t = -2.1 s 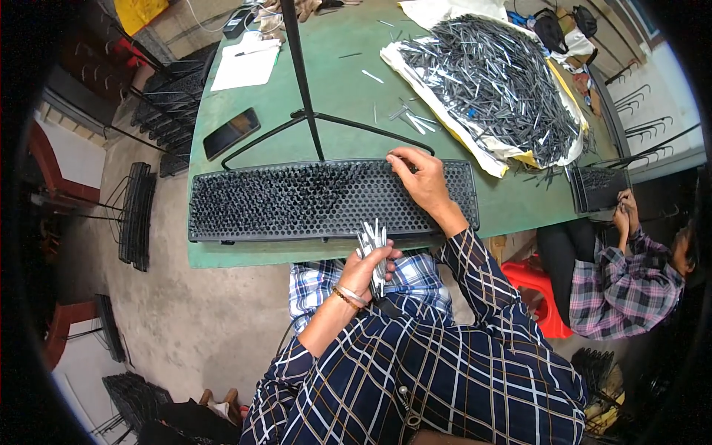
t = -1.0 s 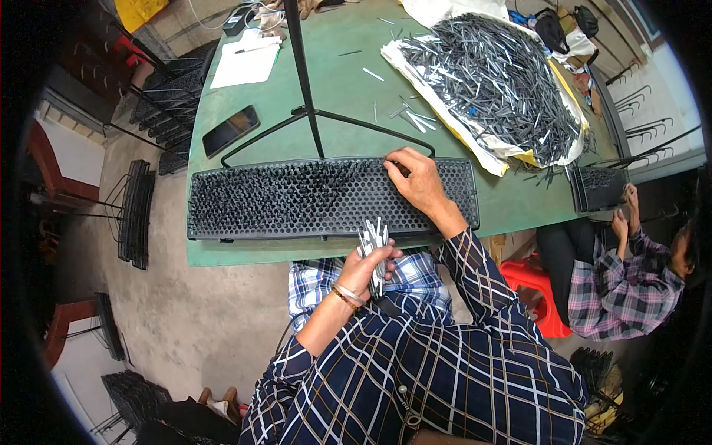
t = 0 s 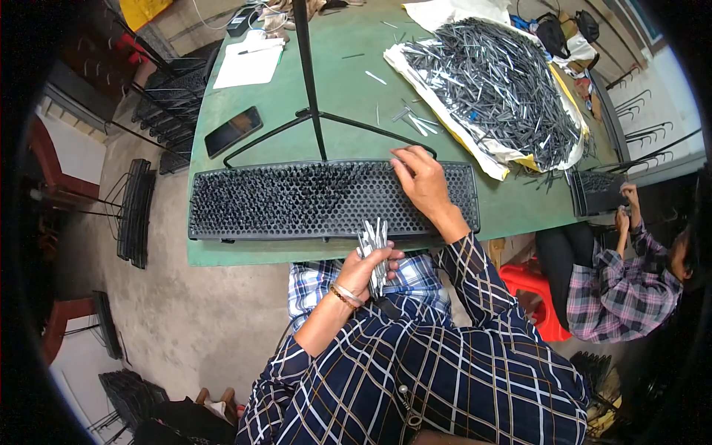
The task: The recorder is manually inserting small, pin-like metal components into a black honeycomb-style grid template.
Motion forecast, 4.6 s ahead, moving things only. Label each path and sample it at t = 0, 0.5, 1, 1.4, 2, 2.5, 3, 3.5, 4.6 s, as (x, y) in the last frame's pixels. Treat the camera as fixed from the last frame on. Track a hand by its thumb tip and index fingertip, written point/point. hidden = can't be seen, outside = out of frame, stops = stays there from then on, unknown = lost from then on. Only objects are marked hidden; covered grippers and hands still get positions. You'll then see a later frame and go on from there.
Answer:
right hand: (393, 165)/(394, 156) (395, 165)/(394, 159) (398, 169)/(397, 162) (386, 216)/(384, 218) (390, 157)/(390, 155) (383, 162)/(386, 155) (380, 165)/(383, 158) (380, 170)/(382, 163) (401, 159)/(402, 156)

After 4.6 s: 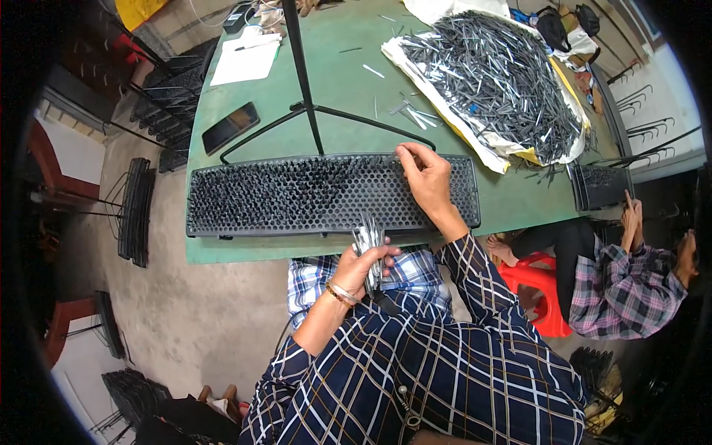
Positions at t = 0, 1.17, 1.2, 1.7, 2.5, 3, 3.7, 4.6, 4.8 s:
right hand: (399, 152)/(400, 149) (380, 163)/(378, 167) (381, 158)/(379, 163) (367, 155)/(368, 151) (363, 169)/(364, 161) (361, 208)/(362, 205) (377, 155)/(379, 149) (374, 168)/(376, 161) (373, 182)/(374, 175)

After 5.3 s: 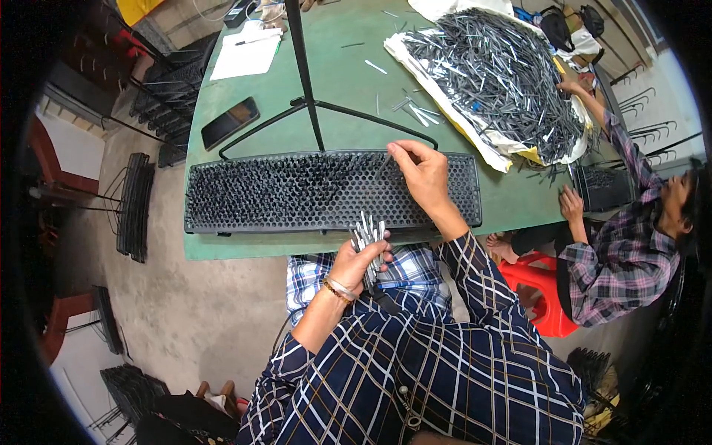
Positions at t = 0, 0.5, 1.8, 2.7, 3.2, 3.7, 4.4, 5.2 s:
right hand: (393, 147)/(392, 146) (397, 149)/(399, 146) (383, 160)/(388, 156) (368, 210)/(369, 211) (375, 157)/(377, 155) (362, 153)/(364, 151) (356, 166)/(357, 160) (359, 164)/(360, 157)

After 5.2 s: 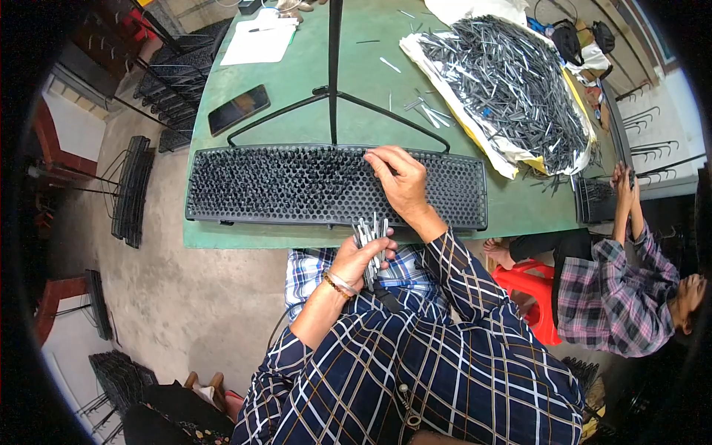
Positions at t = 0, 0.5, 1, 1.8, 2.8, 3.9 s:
right hand: (372, 160)/(372, 154) (371, 168)/(368, 157) (374, 171)/(364, 159) (375, 208)/(377, 211) (386, 166)/(385, 157) (386, 175)/(385, 167)

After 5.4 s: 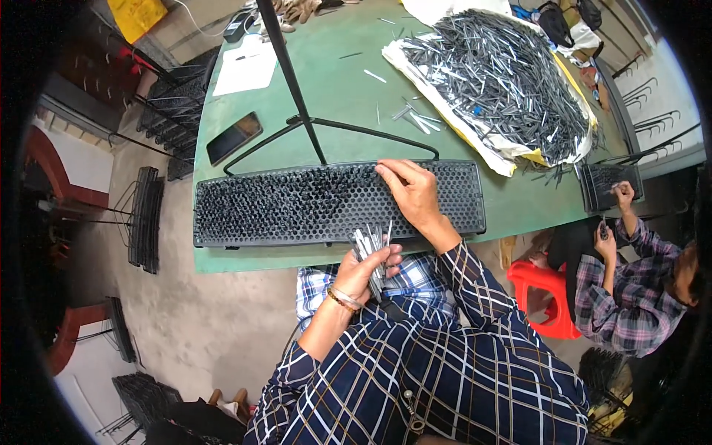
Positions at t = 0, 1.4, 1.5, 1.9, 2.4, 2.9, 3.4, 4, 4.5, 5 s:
right hand: (383, 170)/(383, 164) (377, 182)/(379, 176) (377, 184)/(379, 176) (378, 214)/(378, 211) (390, 168)/(391, 161) (382, 177)/(383, 169) (396, 182)/(395, 173) (391, 184)/(389, 176) (377, 224)/(376, 223) (383, 189)/(379, 186)

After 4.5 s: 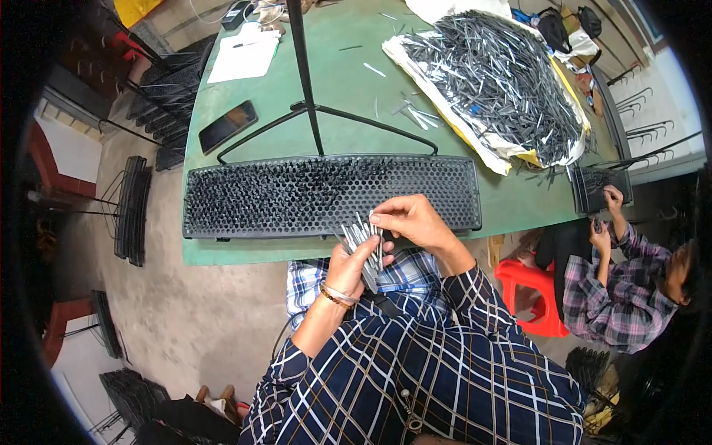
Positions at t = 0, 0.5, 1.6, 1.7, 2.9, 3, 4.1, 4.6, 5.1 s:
right hand: (375, 217)/(373, 217) (382, 182)/(377, 179) (358, 182)/(357, 170) (363, 201)/(364, 195) (362, 192)/(363, 181) (359, 205)/(361, 196) (365, 176)/(368, 171) (365, 205)/(370, 201) (377, 173)/(378, 164)

